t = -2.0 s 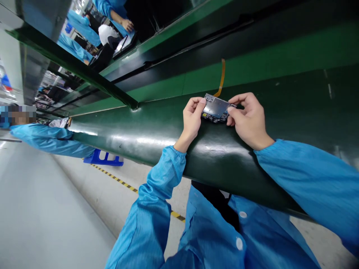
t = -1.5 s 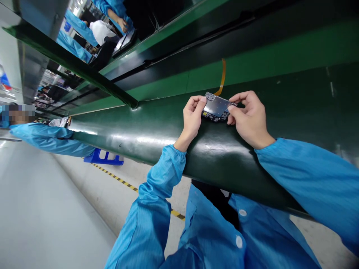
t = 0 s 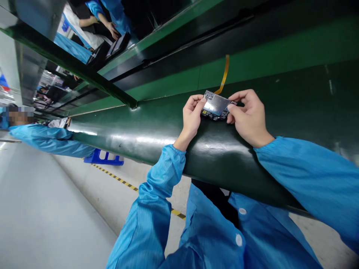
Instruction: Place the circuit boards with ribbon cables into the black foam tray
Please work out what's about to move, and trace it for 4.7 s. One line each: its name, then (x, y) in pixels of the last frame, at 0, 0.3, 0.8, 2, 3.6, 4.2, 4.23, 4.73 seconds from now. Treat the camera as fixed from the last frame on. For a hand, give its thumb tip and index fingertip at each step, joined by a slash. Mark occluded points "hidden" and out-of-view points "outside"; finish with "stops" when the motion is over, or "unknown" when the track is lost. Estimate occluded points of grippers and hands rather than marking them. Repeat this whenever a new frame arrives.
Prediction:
circuit board with orange ribbon cable: (217, 105) (216, 106) (217, 105) (218, 104) (224, 107) stops
left hand: (206, 94)/(203, 100) (207, 95)/(203, 99) (204, 93)/(203, 99) (202, 91)/(201, 102) (211, 93)/(205, 104) (212, 99)/(209, 96) (212, 99)/(209, 96) (213, 102)/(210, 101)
right hand: (223, 108)/(229, 101) (223, 108)/(230, 101) (224, 108)/(229, 101) (223, 106)/(231, 101) (237, 102)/(241, 94) (238, 97)/(249, 89) (237, 97)/(248, 89) (234, 96)/(247, 90)

